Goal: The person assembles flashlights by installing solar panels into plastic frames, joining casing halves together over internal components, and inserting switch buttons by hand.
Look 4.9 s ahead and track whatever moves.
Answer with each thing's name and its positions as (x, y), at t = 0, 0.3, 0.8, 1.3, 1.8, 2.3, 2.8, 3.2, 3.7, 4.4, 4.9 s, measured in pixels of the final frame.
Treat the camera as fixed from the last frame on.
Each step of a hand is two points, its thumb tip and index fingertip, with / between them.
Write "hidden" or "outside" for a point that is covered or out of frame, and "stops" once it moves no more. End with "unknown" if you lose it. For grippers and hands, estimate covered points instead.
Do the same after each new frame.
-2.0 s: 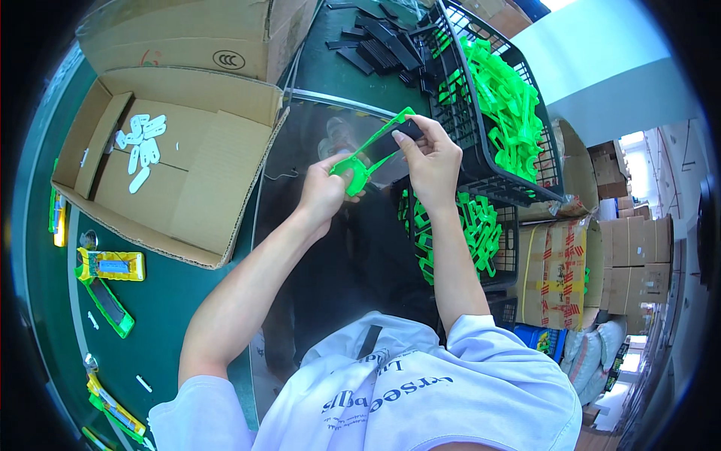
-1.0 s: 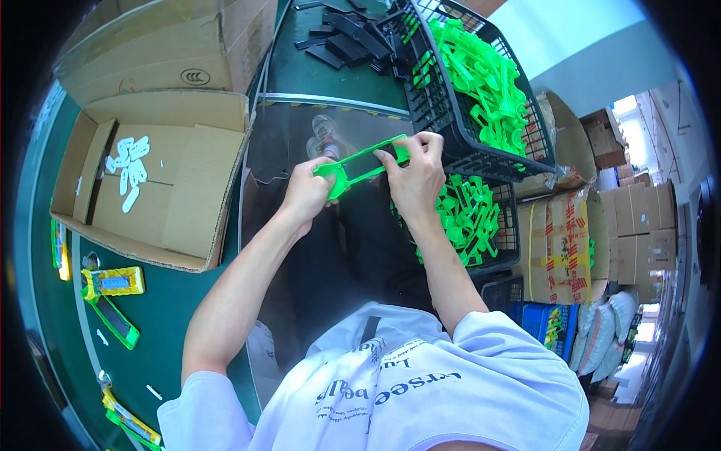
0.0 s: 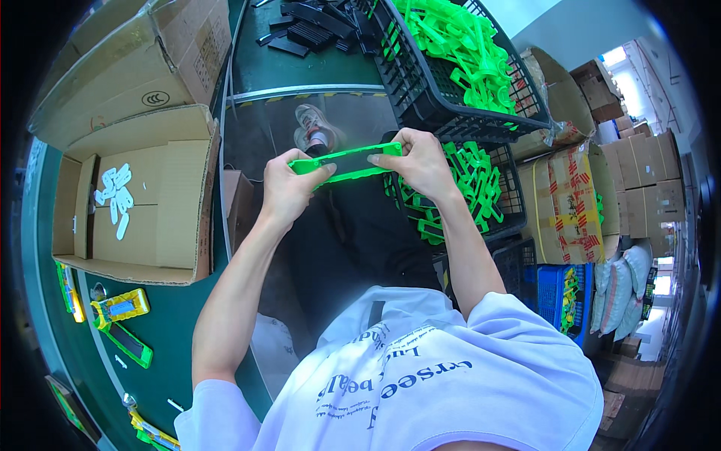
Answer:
green plastic frame: (344, 163) (345, 164) (340, 165) (358, 179) hidden hidden hidden hidden hidden hidden hidden
black solar panel: (350, 162) (354, 163) (348, 165) (366, 178) hidden hidden hidden hidden hidden hidden hidden
yellow flashlight casing half with battery: (74, 295) (74, 295) (74, 295) (74, 295) (74, 295) (78, 298) (79, 332) (83, 387) (157, 435) (264, 385) (256, 384)
green flashlight casing half with solar panel: (65, 289) (65, 289) (65, 289) (65, 289) (65, 289) (64, 291) (63, 323) (74, 384) (154, 422) (237, 391) (231, 410)
left hand: (334, 169)/(317, 173) (338, 169)/(325, 172) (333, 168)/(319, 170) (338, 170)/(329, 166) (333, 247)/(333, 243) (81, 301)/(65, 304) (81, 334)/(70, 340) (97, 412)/(71, 393) outside/(152, 430) (286, 398)/(259, 415) (253, 415)/(234, 429)
right hand: (374, 160)/(394, 158) (376, 161)/(391, 161) (369, 163)/(388, 159) (393, 198)/(400, 162) (420, 246)/(424, 231) (382, 267)/(383, 255) (374, 261)/(376, 254) (304, 314)/(298, 302) (317, 351)/(312, 345) (260, 385)/(253, 390) (236, 391)/(243, 391)

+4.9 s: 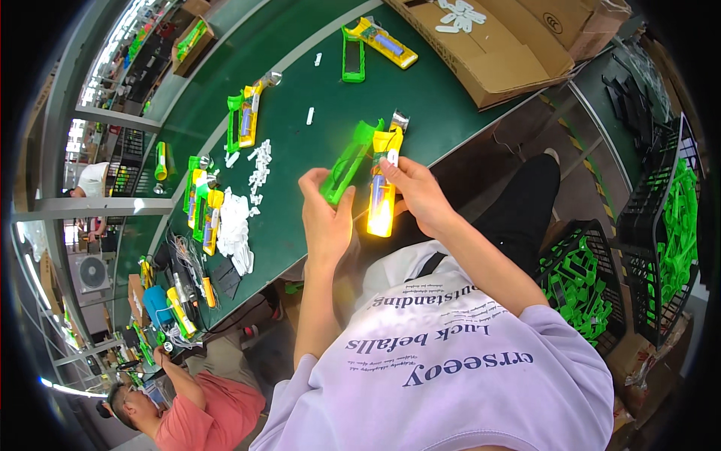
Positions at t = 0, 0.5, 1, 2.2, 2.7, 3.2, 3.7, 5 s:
yellow flashlight casing half with battery: (384, 183) (392, 182) (402, 186) (411, 177) (399, 167) (410, 163) (409, 175) (399, 192)
green flashlight casing half with solar panel: (349, 163) (369, 167) (380, 170) (396, 172) (409, 165) (421, 160) (422, 174) (413, 192)
white oblong plastic cover: hidden hidden hidden hidden hidden hidden (290, 201) (358, 199)
left hand: (350, 188)/(325, 173) (352, 174)/(355, 166) (379, 183)/(375, 168) (402, 206)/(397, 180) (310, 196)/(301, 187) (248, 204)/(242, 202) (278, 198)/(284, 190) (355, 205)/(351, 181)
right hand: (385, 160)/(375, 171) (385, 162)/(386, 176) (395, 170)/(394, 174) (394, 184)/(397, 176) (406, 154)/(398, 152) (396, 169)/(408, 154) (400, 185)/(407, 168) (397, 220)/(398, 182)

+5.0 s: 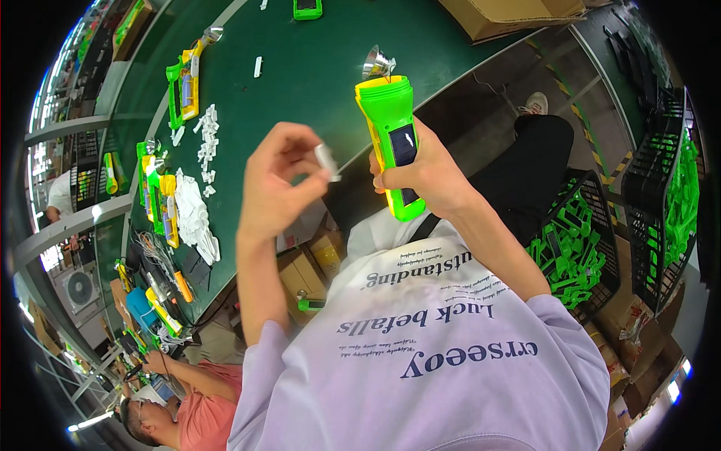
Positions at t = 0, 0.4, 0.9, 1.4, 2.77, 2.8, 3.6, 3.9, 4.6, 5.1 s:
yellow flashlight casing half with battery: (377, 147) (377, 148) (372, 153) (349, 144) (415, 148) (414, 149) (416, 146) (419, 145) (414, 146) (413, 158)
green flashlight casing half with solar panel: (397, 147) (395, 150) (391, 152) (372, 156) (436, 145) (435, 146) (436, 146) (439, 146) (434, 149) (437, 158)
white oblong plastic cover: (327, 162) (371, 143) hidden hidden (430, 136) (429, 137) (431, 134) (434, 133) (429, 135) (432, 148)
small white switch button: hidden hidden hidden hidden hidden hidden (250, 142) (258, 137) (275, 135) (395, 153)
left hand: (323, 171)/(314, 141) (375, 156)/(363, 131) (374, 137)/(367, 128) (350, 127)/(358, 116) (218, 148)/(208, 146) (217, 147)/(207, 145) (246, 143)/(250, 137) (254, 144)/(253, 142) (275, 143)/(271, 137) (389, 158)/(389, 147)
right hand: (379, 185)/(376, 136) (378, 187)/(371, 128) (372, 186)/(370, 138) (362, 195)/(382, 159) (415, 174)/(395, 163) (414, 174)/(394, 164) (410, 166)/(401, 165) (412, 165)/(400, 161) (404, 168)/(397, 164) (425, 207)/(396, 183)

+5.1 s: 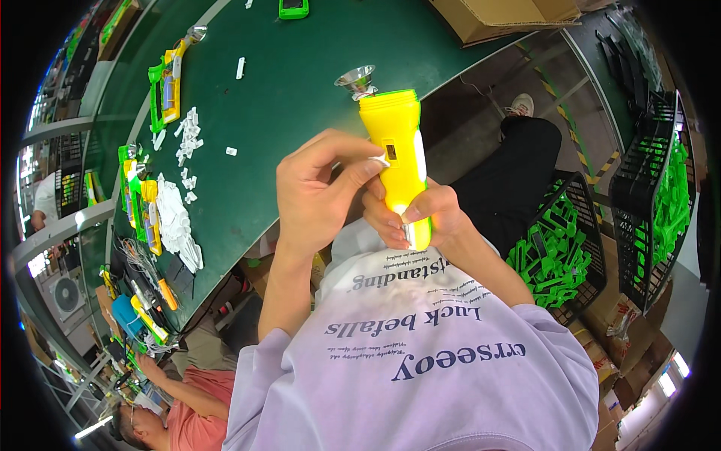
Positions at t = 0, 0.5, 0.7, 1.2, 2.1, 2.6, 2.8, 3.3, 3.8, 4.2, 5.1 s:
yellow flashlight casing half with battery: (400, 165) (402, 167) (402, 168) (399, 170) (389, 178) (392, 181) (390, 183) (385, 181) (197, 60) (130, 31) hidden
green flashlight casing half with solar panel: (425, 165) (427, 168) (427, 170) (426, 171) (416, 181) (415, 184) (415, 187) (410, 182) (265, 63) (124, 27) hidden
white oblong plastic cover: (420, 154) (421, 158) (422, 158) (419, 160) (410, 169) (409, 171) (407, 173) (401, 171) hidden hidden hidden
left hand: (375, 165)/(375, 154) (386, 163)/(385, 149) (386, 163)/(380, 155) (385, 165)/(380, 158) (372, 153)/(398, 143) (372, 151)/(399, 146) (370, 152)/(399, 147) (365, 158)/(369, 133) (252, 115)/(231, 76) (144, 35)/(143, 47) (583, 129)/(597, 120)
right hand: (413, 216)/(382, 191) (413, 221)/(383, 195) (415, 222)/(383, 197) (413, 222)/(382, 202) (391, 229)/(373, 212) (387, 228)/(371, 214) (385, 226)/(373, 213) (386, 220)/(373, 210) (365, 107)/(337, 46) (379, 96)/(374, 79) (507, 191)/(526, 191)

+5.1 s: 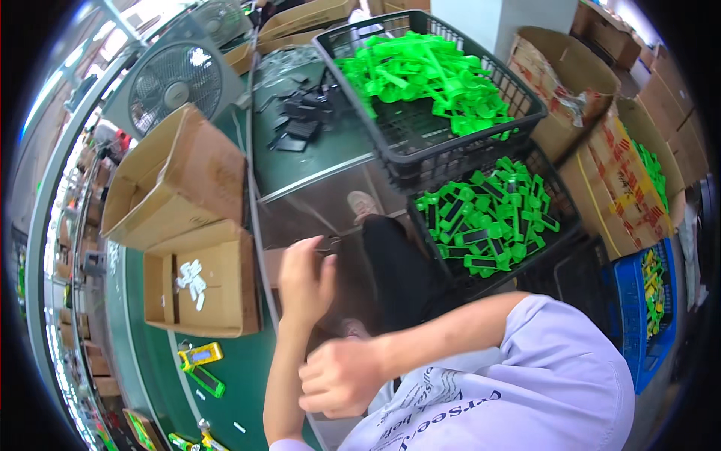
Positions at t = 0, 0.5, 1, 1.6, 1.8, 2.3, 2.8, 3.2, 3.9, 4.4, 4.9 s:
green plastic frame: hidden hidden (407, 46) (323, 203) (335, 206) (338, 208) (339, 207) (341, 220) (335, 237) (335, 236) (345, 230)
black solar panel: hidden hidden hidden hidden hidden hidden hidden hidden hidden (300, 146) (350, 205)
left hand: (323, 262)/(315, 245) (332, 259)/(326, 245) (337, 240)/(326, 225) (313, 219)/(323, 222) (323, 220)/(334, 222) (325, 220)/(338, 222) (325, 222)/(336, 222) (328, 237)/(337, 239) (319, 255)/(328, 257) (333, 247)/(326, 234) (334, 241)/(333, 241)
right hand: (321, 393)/(322, 386) (399, 94)/(404, 81) (411, 40)/(418, 46) (302, 153)/(306, 147) (298, 148)/(304, 136) (302, 150)/(303, 139) (304, 155)/(299, 140) (304, 167)/(301, 154) (303, 164)/(297, 158) (306, 149)/(304, 138) (332, 186)/(333, 165)

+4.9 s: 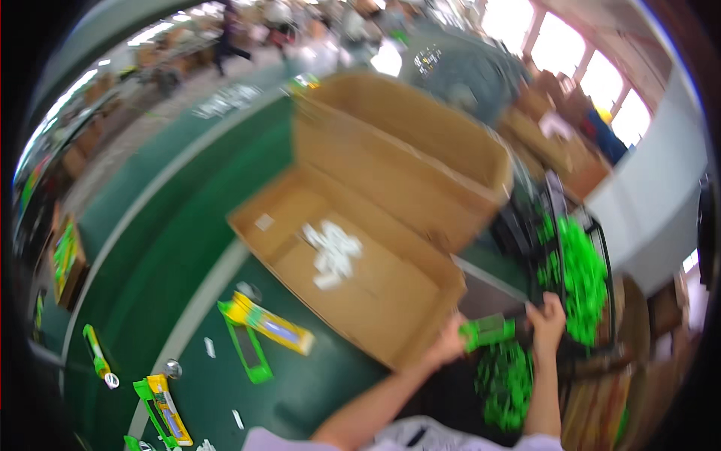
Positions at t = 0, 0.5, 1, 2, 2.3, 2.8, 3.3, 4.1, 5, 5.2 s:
black solar panel: (523, 326) (503, 330) (502, 333) (501, 334) (501, 331) (504, 330) (504, 330) (500, 332) (497, 332) (492, 330)
left hand: (472, 331)/(467, 329) (480, 338)/(481, 339) (479, 328)/(479, 335) (485, 332)/(484, 337) (486, 335)/(482, 337) (484, 330)/(483, 335) (485, 334)/(484, 333) (479, 331)/(481, 332) (477, 329)/(477, 330) (476, 328)/(475, 330)
right hand: (524, 305)/(534, 293) (509, 327)/(523, 315) (509, 330)/(520, 319) (508, 329)/(521, 319) (508, 326)/(520, 317) (512, 326)/(524, 317) (509, 328)/(523, 320) (501, 332)/(518, 328) (502, 330)/(512, 330) (500, 327)/(511, 326)

